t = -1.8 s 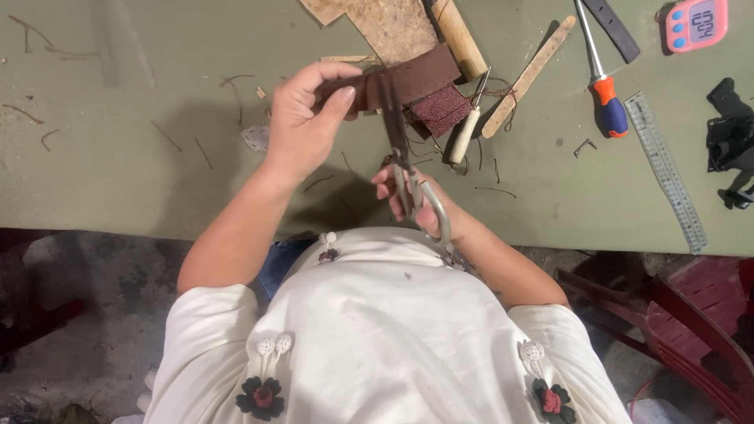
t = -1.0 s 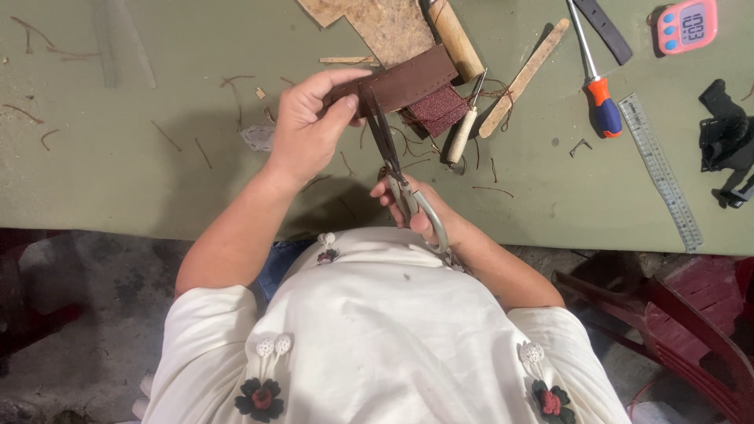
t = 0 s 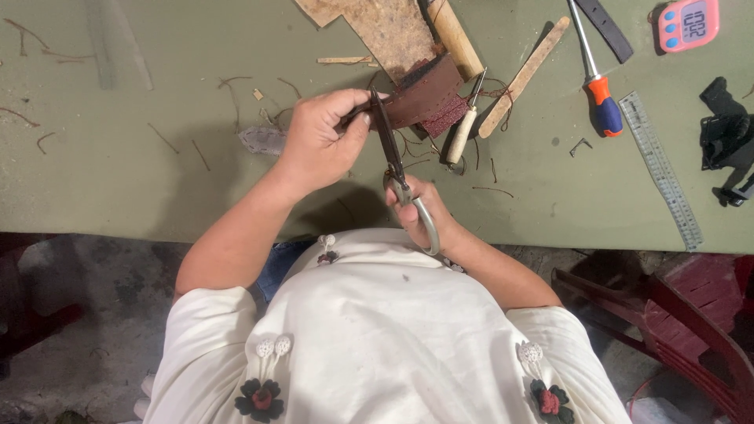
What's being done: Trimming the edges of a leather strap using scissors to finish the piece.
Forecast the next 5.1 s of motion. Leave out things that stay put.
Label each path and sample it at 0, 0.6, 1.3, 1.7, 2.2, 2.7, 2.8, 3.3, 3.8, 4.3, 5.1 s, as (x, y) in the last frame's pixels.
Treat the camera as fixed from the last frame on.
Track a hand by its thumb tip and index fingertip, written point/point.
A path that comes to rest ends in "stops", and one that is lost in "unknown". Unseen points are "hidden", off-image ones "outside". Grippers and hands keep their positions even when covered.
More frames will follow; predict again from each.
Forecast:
brown leather strap: (412, 104) (412, 103) (352, 102) (370, 113) (373, 111) (383, 101) (383, 101) (367, 104) (383, 134) (387, 139) (359, 123)
large metal scissors: (398, 177) (399, 180) (401, 176) (382, 185) (381, 186) (385, 180) (384, 180) (483, 141) (475, 121) (473, 129) (419, 174)
left hand: (367, 111)/(380, 108) (366, 120)/(378, 114) (300, 70)/(301, 69) (308, 92)/(308, 81) (315, 96)/(314, 98) (327, 103)/(323, 101) (327, 103)/(323, 101) (307, 98)/(305, 94) (362, 113)/(364, 117) (375, 116)/(377, 122) (353, 96)/(363, 82)
right hand: (411, 216)/(389, 205) (423, 227)/(385, 204) (424, 233)/(378, 208) (415, 227)/(362, 217) (421, 224)/(362, 220) (423, 226)/(362, 210) (425, 228)/(362, 208) (503, 205)/(431, 163) (407, 143)/(428, 129) (411, 139)/(431, 135) (431, 234)/(391, 192)

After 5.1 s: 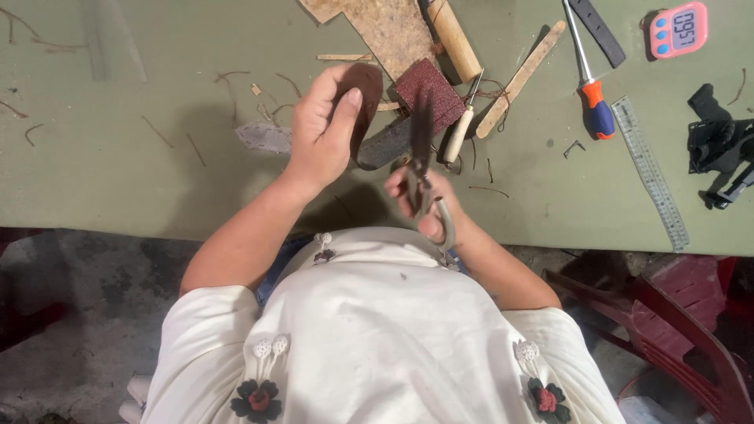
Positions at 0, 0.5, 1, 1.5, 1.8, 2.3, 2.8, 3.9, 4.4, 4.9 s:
brown leather strap: (362, 118) (368, 121) (373, 130) (375, 135) (379, 126) (351, 126) (362, 130) (359, 157) (370, 171) (370, 166)
large metal scissors: (419, 171) (397, 177) (408, 172) (409, 174) (458, 143) (383, 185) (388, 176) (442, 135) (438, 124) (463, 137)
left hand: (356, 91)/(367, 77) (362, 92)/(371, 87) (385, 120)/(376, 120) (386, 126)/(382, 122) (371, 114)/(374, 117) (338, 87)/(337, 67) (354, 93)/(337, 98) (353, 127)/(337, 132) (364, 148)/(354, 151) (363, 138)/(353, 138)
right hand: (432, 230)/(391, 189) (428, 229)/(377, 198) (440, 222)/(386, 193) (449, 216)/(394, 202) (456, 182)/(422, 175) (415, 236)/(366, 217) (420, 214)/(366, 206) (380, 159)/(388, 141) (387, 145)/(398, 138) (407, 165)/(417, 151)

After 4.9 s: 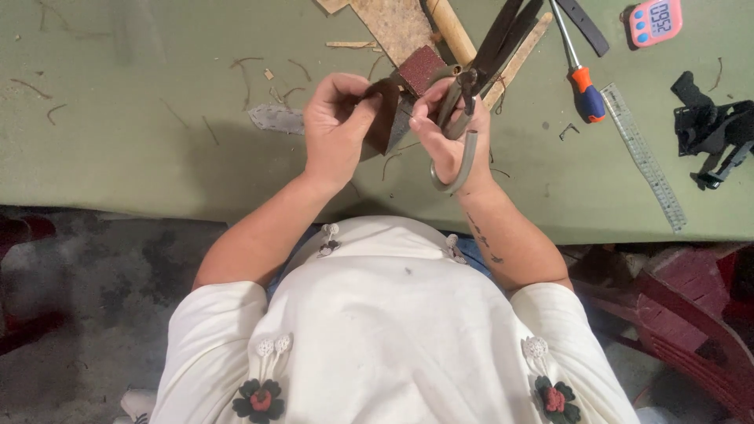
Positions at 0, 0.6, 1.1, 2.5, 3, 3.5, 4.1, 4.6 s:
brown leather strap: (382, 124) (389, 100) (345, 84) (366, 39) (356, 19) (360, 25) (371, 23) (388, 34)
large metal scissors: (469, 85) (482, 51) (525, 40) (462, 49) (408, 91) (401, 102) (405, 95) (411, 89)
left hand: (374, 97)/(366, 95) (396, 123)/(399, 95) (259, 112)/(262, 96) (358, 37)/(363, 42) (348, 6)/(352, 18) outside/(360, 19) outside/(372, 16) (373, 18)/(359, 41)
right hand: (417, 115)/(426, 103) (428, 75)/(437, 64) (470, 54)/(483, 48) (426, 80)/(425, 68) (412, 127)/(383, 114) (425, 119)/(383, 129) (433, 114)/(385, 125) (436, 109)/(392, 123)

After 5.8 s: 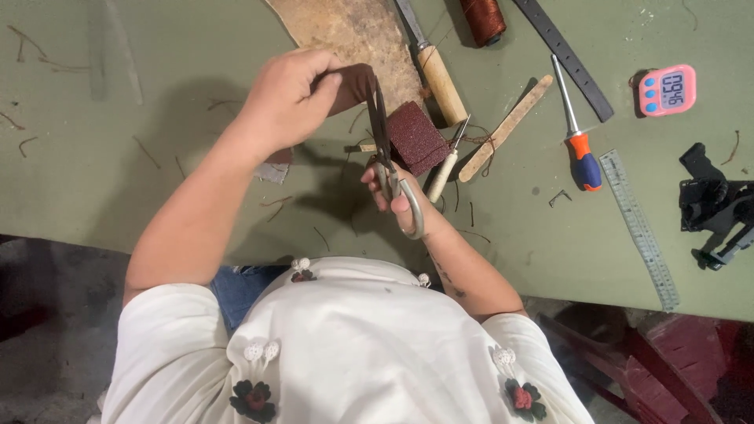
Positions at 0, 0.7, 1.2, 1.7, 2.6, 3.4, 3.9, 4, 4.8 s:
brown leather strap: (345, 90) (339, 95) (346, 105) (389, 140) (290, 155) (293, 155) (388, 108) (385, 107) (363, 86)
large metal scissors: (386, 165) (382, 167) (400, 157) (469, 142) (465, 143) (447, 146) (447, 144) (438, 148) (396, 164)
left hand: (332, 77)/(328, 94) (343, 75)/(357, 75) (351, 84)/(354, 103) (377, 130)/(371, 141) (405, 142)/(404, 148) (404, 137)/(385, 152) (378, 93)/(372, 111) (369, 94)/(369, 108) (343, 80)/(352, 84)
right hand: (408, 204)/(366, 182) (404, 202)/(364, 187) (417, 186)/(376, 177) (424, 143)/(436, 135) (415, 138)/(428, 137) (414, 138)/(424, 137) (413, 154)/(415, 146) (407, 157)/(411, 151) (422, 203)/(373, 179)

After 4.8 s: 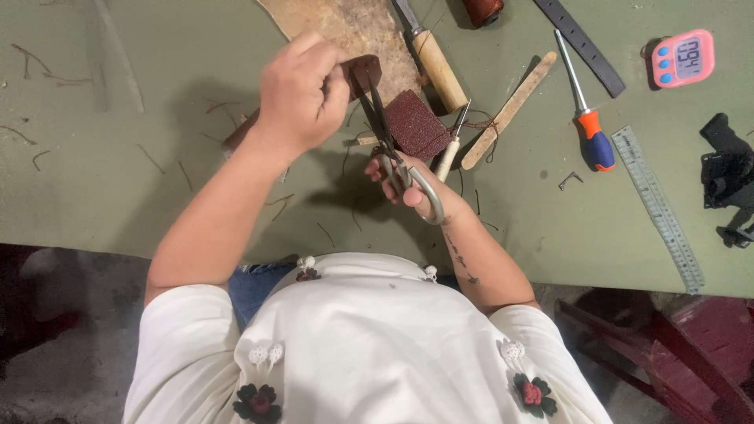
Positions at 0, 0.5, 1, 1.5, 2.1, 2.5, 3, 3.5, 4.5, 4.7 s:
brown leather strap: (351, 78) (359, 92) (363, 98) (340, 78) (346, 84) (294, 129) (308, 128) (304, 126) (375, 128) (357, 97)
large metal scissors: (391, 155) (422, 136) (402, 149) (395, 157) (391, 153) (461, 125) (469, 117) (482, 110) (499, 109) (495, 107)
left hand: (330, 73)/(340, 76) (339, 84)/(340, 97) (359, 70)/(373, 58) (335, 45)/(339, 72) (331, 73)/(332, 84) (388, 115)/(391, 112) (405, 130)/(402, 130) (402, 124)/(405, 120) (362, 125)/(365, 123) (341, 98)/(346, 99)
right hand: (418, 194)/(371, 172) (427, 163)/(387, 156) (421, 164)/(379, 181) (418, 179)/(375, 187) (405, 169)/(375, 178) (420, 128)/(429, 123) (420, 126)/(434, 119) (432, 127)/(442, 120) (445, 116)/(458, 108) (446, 119)/(449, 112)

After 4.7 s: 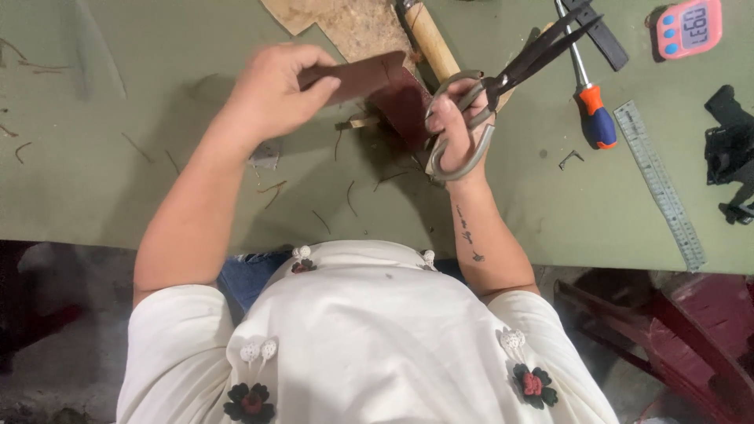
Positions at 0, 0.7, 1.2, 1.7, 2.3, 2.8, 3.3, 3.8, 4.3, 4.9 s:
brown leather strap: (348, 80) (329, 61) (361, 76) (364, 78) (372, 101) (330, 52) (335, 61) (350, 83) (377, 120) (372, 112)
large metal scissors: (492, 87) (378, 144) (384, 140) (386, 144) (403, 134) (380, 147) (380, 148) (430, 114) (457, 103) (475, 102)
left hand: (330, 82)/(336, 82) (324, 58)/(339, 49) (343, 71)/(337, 91) (345, 72)/(330, 95) (357, 92)/(361, 98) (318, 48)/(335, 48) (324, 54)/(344, 50) (344, 80)/(355, 85) (389, 120)/(390, 114) (381, 115)/(377, 110)
right hand: (441, 101)/(444, 93) (396, 178)/(364, 164) (409, 174)/(375, 167) (403, 173)/(381, 176) (420, 167)/(384, 159) (407, 179)/(372, 172) (405, 179)/(371, 172) (417, 144)/(395, 142) (406, 119)/(415, 113) (424, 107)/(436, 107)

